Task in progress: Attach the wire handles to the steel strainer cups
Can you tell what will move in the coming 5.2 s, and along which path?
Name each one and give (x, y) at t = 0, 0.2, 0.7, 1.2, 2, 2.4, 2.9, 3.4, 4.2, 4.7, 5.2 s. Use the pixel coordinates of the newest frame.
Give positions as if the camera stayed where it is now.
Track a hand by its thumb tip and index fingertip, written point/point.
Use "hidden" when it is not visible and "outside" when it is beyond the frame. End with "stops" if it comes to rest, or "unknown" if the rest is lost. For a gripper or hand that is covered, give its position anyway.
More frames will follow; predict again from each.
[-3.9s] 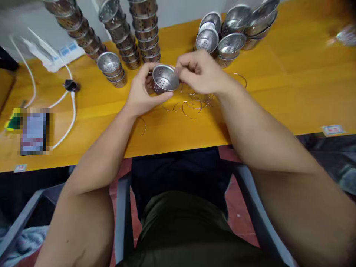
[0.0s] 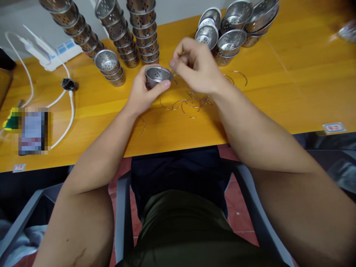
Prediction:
perforated steel strainer cup: (159, 77) (154, 76) (157, 79) (158, 82) (158, 81) (158, 81) (154, 75) (155, 75) (157, 75) (156, 71) (179, 60)
thin curved wire handle: (172, 73) (165, 77) (167, 78) (162, 85) (161, 84) (161, 84) (166, 74) (166, 76) (160, 78) (159, 74) hidden
left hand: (165, 92)/(159, 69) (162, 82)/(158, 71) (167, 89)/(163, 75) (169, 99)/(163, 74) (169, 96)/(161, 73) (169, 96)/(162, 72) (167, 87)/(154, 59) (169, 87)/(156, 58) (166, 87)/(155, 57) (169, 85)/(153, 54) (164, 83)/(154, 61)
right hand: (167, 69)/(175, 70) (164, 81)/(165, 82) (168, 86)/(169, 86) (165, 87)/(165, 86) (160, 93)/(170, 87) (164, 91)/(167, 89) (166, 78)/(163, 78) (168, 77)/(165, 82) (158, 87)/(158, 89) (160, 79)/(162, 78) (184, 60)/(181, 60)

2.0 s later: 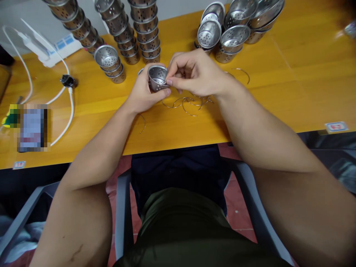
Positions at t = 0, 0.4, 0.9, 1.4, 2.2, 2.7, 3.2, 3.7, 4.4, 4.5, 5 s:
perforated steel strainer cup: (159, 77) (159, 77) (155, 71) (156, 71) (157, 71) (156, 67) (180, 56) (182, 53) (184, 40) stops
perforated steel strainer cup: (141, 73) (141, 73) (141, 73) (141, 73) (141, 73) (141, 73) (141, 73) (148, 77) (149, 67) (150, 69) (152, 70)
thin curved wire handle: (162, 81) (162, 81) (167, 70) (167, 72) (161, 75) (160, 71) hidden hidden hidden hidden hidden
left hand: (169, 94)/(162, 70) (170, 93)/(163, 69) (168, 84)/(155, 55) (169, 84)/(157, 54) (166, 84)/(156, 54) (169, 82)/(153, 50) (165, 80)/(154, 57) (158, 77)/(153, 59) (155, 79)/(143, 50) (157, 81)/(145, 51) (162, 85)/(148, 55)
right hand: (160, 90)/(171, 84) (165, 87)/(168, 86) (166, 75)/(164, 74) (169, 74)/(166, 78) (158, 84)/(159, 86) (161, 76)/(163, 75) (185, 57)/(182, 56) (186, 58)/(181, 53) (196, 82)/(195, 79) (197, 83)/(195, 80) (196, 89)/(192, 88)

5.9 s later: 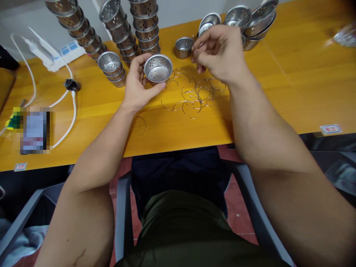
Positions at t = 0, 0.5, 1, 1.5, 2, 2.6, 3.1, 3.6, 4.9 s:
perforated steel strainer cup: (158, 70) (161, 79) (164, 78) (168, 82) (165, 83) (161, 83) (160, 82) (157, 78) (233, 38)
thin curved wire handle: (194, 54) (183, 54) (176, 55) (174, 71) (167, 81) (163, 84) (163, 85) (159, 79) hidden
left hand: (162, 86)/(150, 56) (166, 104)/(159, 67) (162, 104)/(160, 67) (165, 104)/(163, 73) (177, 98)/(167, 74) (172, 98)/(163, 73) (170, 95)/(163, 71) (168, 92)/(157, 66) (160, 96)/(155, 67)
right hand: (190, 61)/(190, 53) (176, 65)/(184, 55) (172, 64)/(177, 60) (176, 79)/(174, 77) (161, 81)/(168, 80) (163, 94)/(167, 84) (163, 96)/(168, 86) (164, 91)/(166, 85) (226, 50)/(229, 49)

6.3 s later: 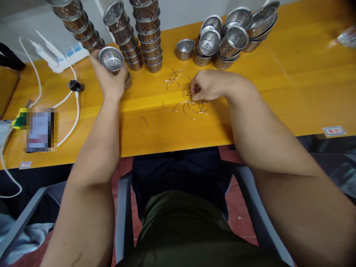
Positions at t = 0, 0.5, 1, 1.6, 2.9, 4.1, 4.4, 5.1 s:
perforated steel strainer cup: (111, 61) (149, 66) (158, 71) (160, 75) (168, 84) (161, 84) (162, 84) (159, 80)
thin curved wire handle: (190, 93) (185, 74) (181, 68) (180, 59) (168, 83) (164, 86) (164, 90) (162, 80)
left hand: (148, 71)/(130, 62) (169, 80)/(159, 50) (169, 88)/(160, 56) (171, 91)/(160, 62) (180, 102)/(169, 72) (175, 96)/(165, 73) (175, 100)/(165, 74) (173, 88)/(162, 69)
right hand: (195, 101)/(195, 97) (180, 79)/(186, 70) (172, 71)/(180, 69) (169, 62)/(186, 61) (160, 79)/(170, 76) (163, 95)/(172, 87) (166, 99)/(171, 90) (163, 79)/(166, 73)

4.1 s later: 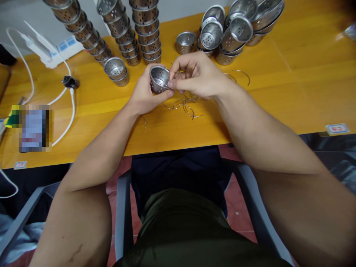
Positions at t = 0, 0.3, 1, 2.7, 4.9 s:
perforated steel strainer cup: (160, 79) (160, 80) (157, 76) (212, 27) (212, 30)
perforated steel strainer cup: (115, 69) (115, 69) (115, 69) (115, 69) (124, 63)
left hand: (175, 93)/(164, 69) (174, 96)/(164, 70) (172, 84)/(160, 63) (170, 82)/(159, 56) (158, 58)/(141, 50)
right hand: (161, 91)/(171, 83) (165, 96)/(170, 86) (162, 75)/(165, 68) (207, 43)/(206, 35) (189, 90)/(183, 87)

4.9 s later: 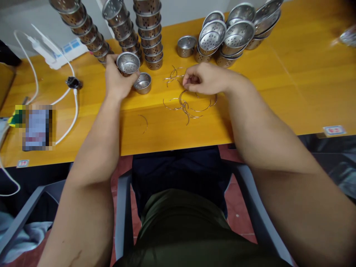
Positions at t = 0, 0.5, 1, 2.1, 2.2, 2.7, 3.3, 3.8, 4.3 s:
perforated steel strainer cup: (128, 65) (139, 60) (147, 65) (163, 75) (166, 77) (168, 79) (163, 78) stops
thin curved wire handle: hidden (181, 100) (178, 81) (177, 58) (172, 65) (174, 72) (167, 77) stops
left hand: (161, 61)/(143, 52) (145, 75)/(134, 53) (159, 82)/(143, 51) (164, 101)/(158, 66) (165, 104)/(160, 68) (172, 99)/(163, 70) (174, 90)/(165, 77) (173, 96)/(165, 73) (174, 91)/(164, 70)
right hand: (189, 92)/(184, 88) (185, 100)/(185, 98) (182, 83)/(177, 82) (176, 63)/(174, 63) (174, 67)/(169, 70) (171, 77)/(170, 73) (166, 79)/(170, 80) (166, 81)/(174, 80) (162, 85)/(171, 81)

